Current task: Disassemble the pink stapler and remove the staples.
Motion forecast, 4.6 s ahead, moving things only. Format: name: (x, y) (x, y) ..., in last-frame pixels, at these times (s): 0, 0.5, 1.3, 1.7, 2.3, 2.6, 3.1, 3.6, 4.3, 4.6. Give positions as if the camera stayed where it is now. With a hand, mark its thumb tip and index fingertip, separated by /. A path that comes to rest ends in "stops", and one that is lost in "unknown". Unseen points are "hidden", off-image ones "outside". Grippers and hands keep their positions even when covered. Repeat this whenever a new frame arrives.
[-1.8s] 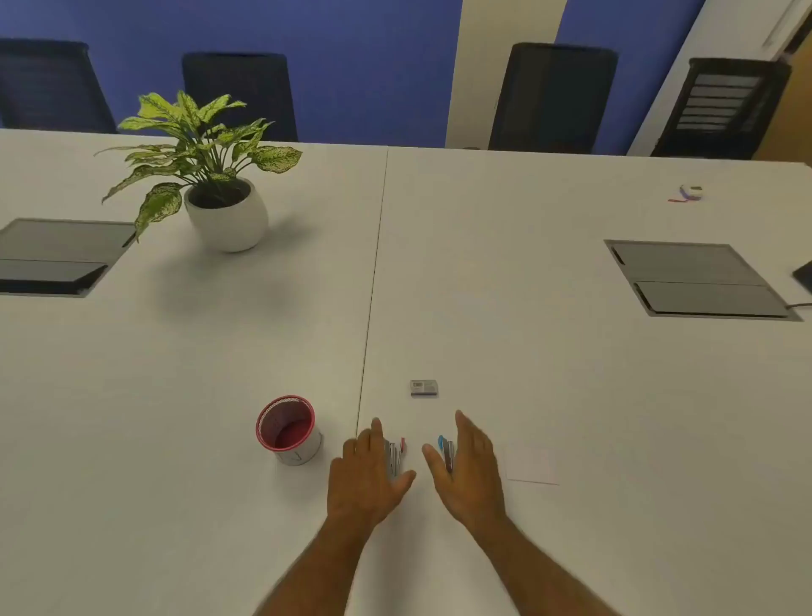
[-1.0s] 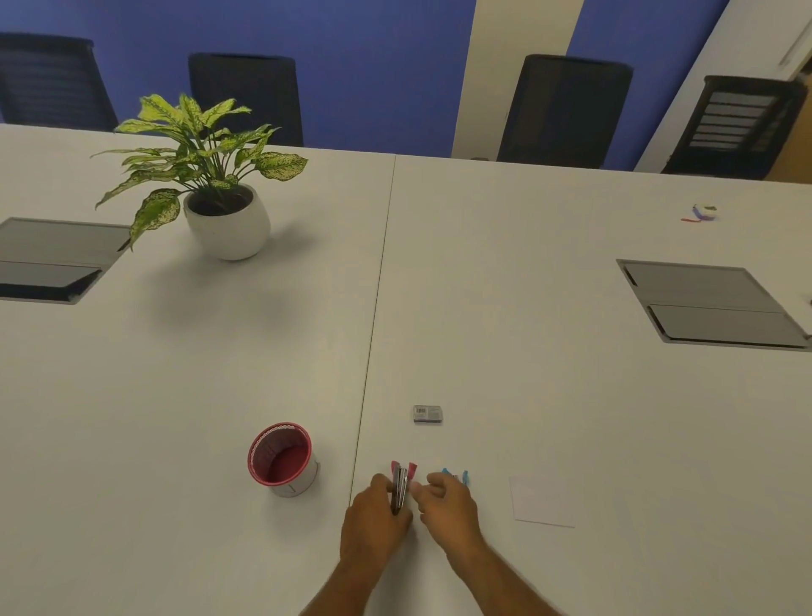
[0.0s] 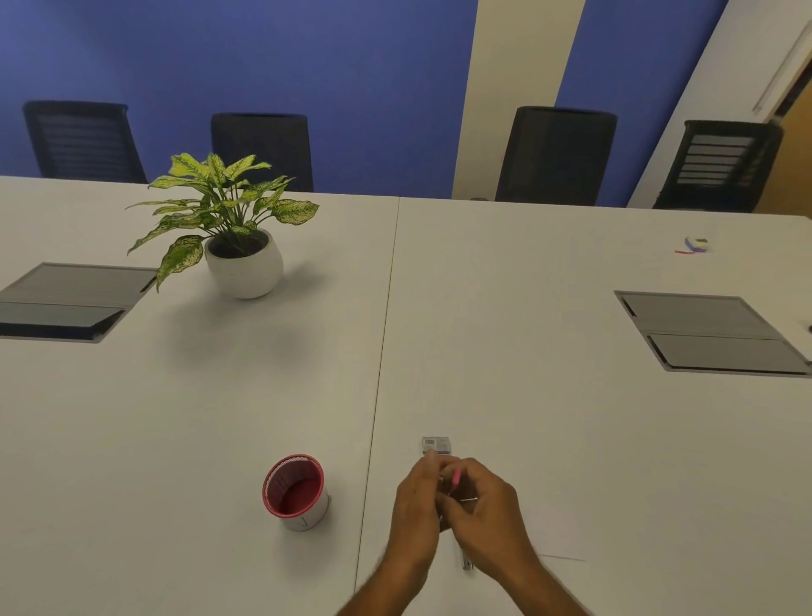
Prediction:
pink stapler: (452, 488) (454, 488) (442, 480) (470, 465) (482, 499) (477, 522) (481, 533) (479, 537) (475, 541) (463, 531)
left hand: (430, 453)/(463, 459) (438, 456)/(463, 484) (387, 442)/(421, 440) (414, 484)/(429, 472) (440, 470)/(455, 477) (437, 454)/(452, 445) (441, 471)/(451, 460) (437, 473)/(446, 462) (421, 476)/(434, 466) (407, 474)/(420, 465)
right hand: (432, 491)/(431, 473) (444, 484)/(434, 483) (461, 464)/(464, 443) (499, 442)/(503, 430) (473, 448)/(451, 455) (451, 464)/(435, 492) (450, 467)/(441, 513) (457, 489)/(441, 523) (465, 511)/(454, 508) (451, 512)/(456, 522)

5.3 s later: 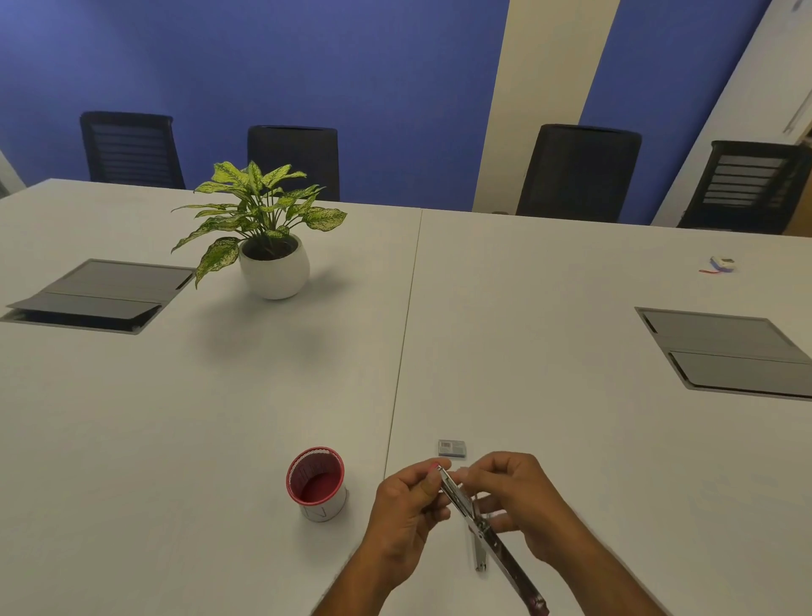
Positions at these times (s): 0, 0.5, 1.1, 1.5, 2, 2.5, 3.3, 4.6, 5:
pink stapler: (487, 536) (488, 535) (490, 536) (488, 539) (489, 545) (488, 525) (482, 523) (448, 476) (443, 475)
left hand: (443, 474)/(452, 467) (449, 478)/(456, 469) (446, 473)/(455, 464) (451, 475)/(460, 467) (452, 481)/(459, 473) (437, 463)/(446, 456) (449, 483)/(436, 453) (416, 441)/(456, 436) (411, 436)/(454, 431)
right hand: (453, 473)/(465, 487) (447, 477)/(467, 483) (471, 504)/(469, 483) (455, 481)/(474, 489) (464, 509)/(470, 493) (468, 492)/(469, 497) (474, 508)/(472, 509) (465, 509)/(454, 497) (452, 517)/(448, 487)

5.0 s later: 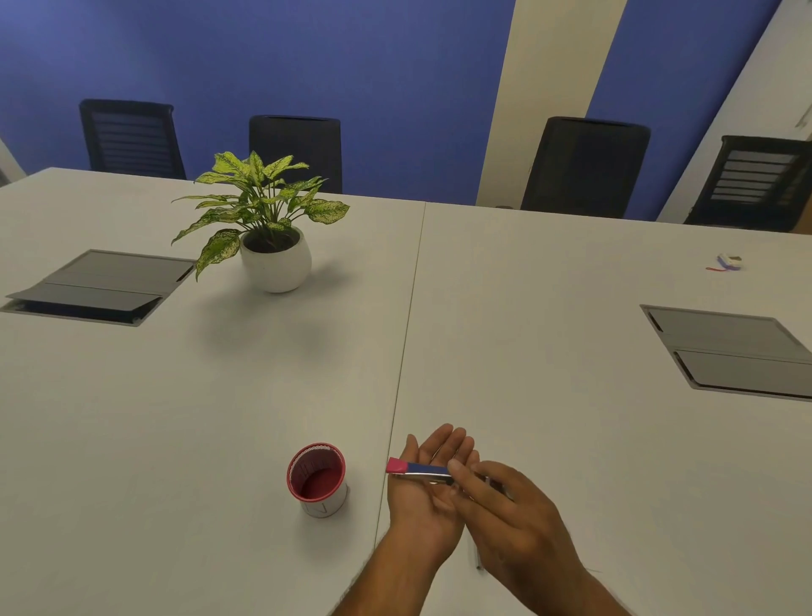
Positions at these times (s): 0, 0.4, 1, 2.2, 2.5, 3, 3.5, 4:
pink stapler: (447, 475) (472, 490) (477, 496) (461, 471) (461, 469) (475, 516) (452, 521) (443, 532)
short piece of staples: hidden hidden hidden hidden (433, 495) (407, 510) hidden hidden
left hand: (414, 435)/(457, 430) (425, 440)/(459, 448) (451, 455)/(466, 457) (415, 441)/(451, 434) (415, 444)/(455, 436) (384, 449)/(421, 450) (321, 438)/(328, 465) (329, 476)/(324, 460)
right hand: (455, 518)/(451, 488) (458, 492)/(460, 475) (462, 489)/(462, 476) (468, 517)/(462, 494) (461, 514)/(460, 490) (454, 512)/(462, 500) (448, 540)/(446, 538) (435, 530)/(438, 531)

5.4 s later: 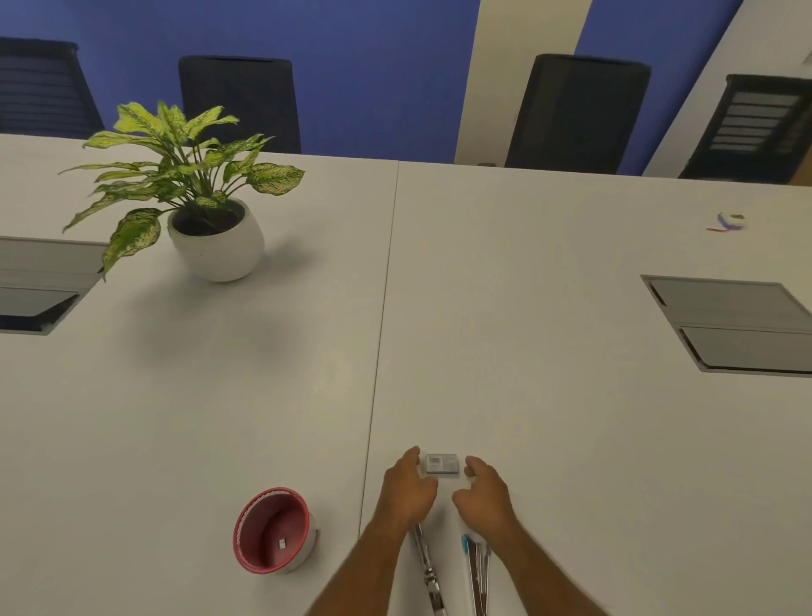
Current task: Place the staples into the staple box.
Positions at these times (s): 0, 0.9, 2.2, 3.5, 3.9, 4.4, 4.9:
small grey staple box: (441, 465) (460, 487) (450, 552) (444, 593) (443, 597) (443, 598) (444, 587)
left hand: (431, 480)/(423, 455) (451, 497)/(437, 476) (434, 553)/(434, 549) outside/(451, 565) outside/(450, 568) (468, 615)/(450, 566) (462, 605)/(446, 556)
right hand: (462, 499)/(464, 464) (474, 502)/(481, 481) (464, 569)/(472, 533) (475, 595)/(489, 568) (480, 589)/(504, 565) (471, 570)/(480, 592) (487, 561)/(489, 570)

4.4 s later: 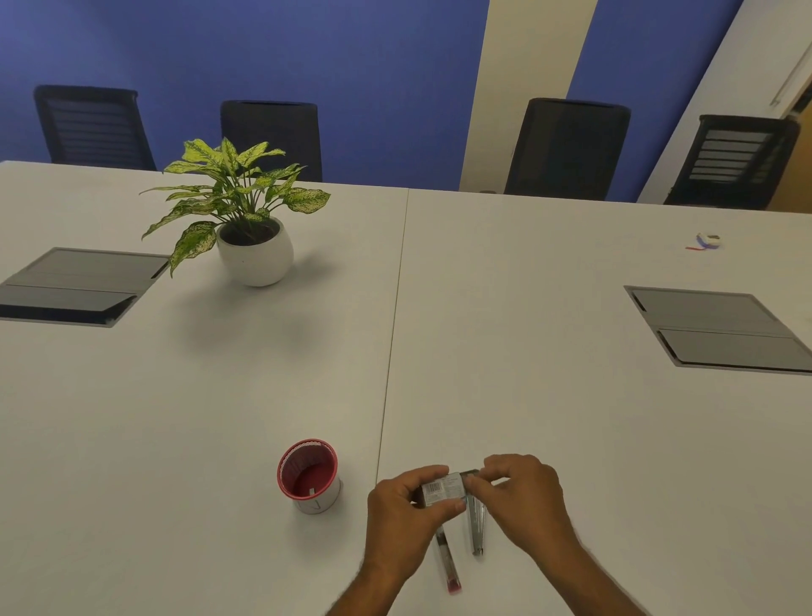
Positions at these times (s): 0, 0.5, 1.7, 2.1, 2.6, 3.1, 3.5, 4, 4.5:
small grey staple box: (445, 489) (446, 486) (364, 548) stops
silver strip of staples: hidden hidden (464, 496) (460, 500) (456, 498) (471, 514) (489, 546) (511, 570) hidden
left hand: (464, 509)/(450, 474) (460, 506)/(448, 472) (434, 507)/(439, 501) (457, 504)/(469, 497) (449, 498)/(464, 494) (438, 492)/(450, 491) (432, 503)/(443, 503) (425, 526)/(433, 522) (437, 536)/(446, 540)
right hand: (466, 476)/(472, 485) (479, 474)/(481, 480) (461, 513)/(460, 493) (461, 517)/(462, 486) (460, 513)/(459, 487) (479, 520)/(472, 511) (505, 559)/(494, 555) (526, 577)/(517, 570) (483, 564)/(481, 562)

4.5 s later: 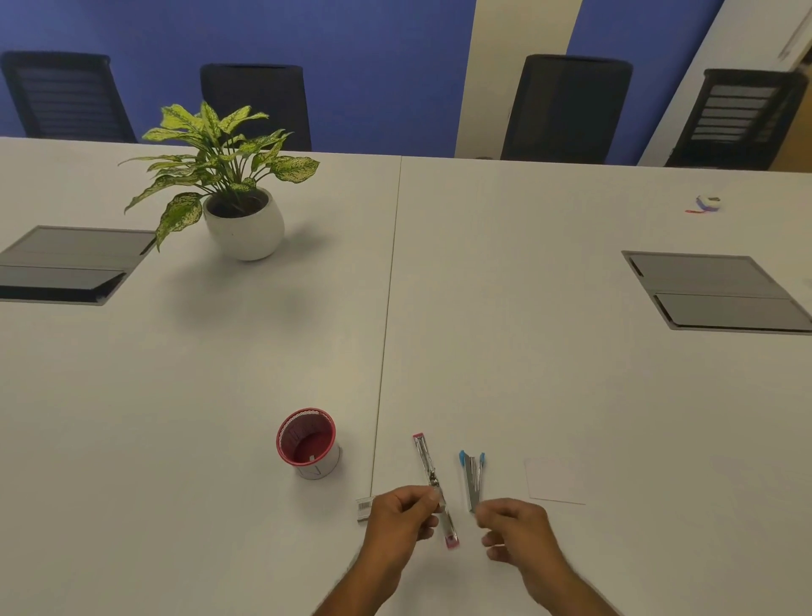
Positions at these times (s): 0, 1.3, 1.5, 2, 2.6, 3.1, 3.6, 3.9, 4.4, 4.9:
small grey staple box: (364, 509) (394, 504) (410, 501) (436, 502) (443, 501) (446, 503) (442, 504) (438, 502) (450, 477) (451, 419)
left hand: (434, 495)/(443, 499) (394, 510)/(389, 490) (414, 507)/(410, 485) (450, 519)/(442, 500) (459, 510)/(449, 474) (462, 511)/(453, 474) (464, 513)/(455, 478) (463, 505)/(454, 473) (457, 498)/(455, 464) (415, 472)/(399, 451)
right hand: (479, 520)/(477, 518) (458, 514)/(455, 519) (455, 503)/(453, 512) (463, 493)/(460, 502) (487, 481)/(481, 477) (473, 494)/(469, 493) (460, 499)/(459, 499) (452, 501)/(455, 499) (433, 489)/(448, 468) (442, 425)/(459, 429)

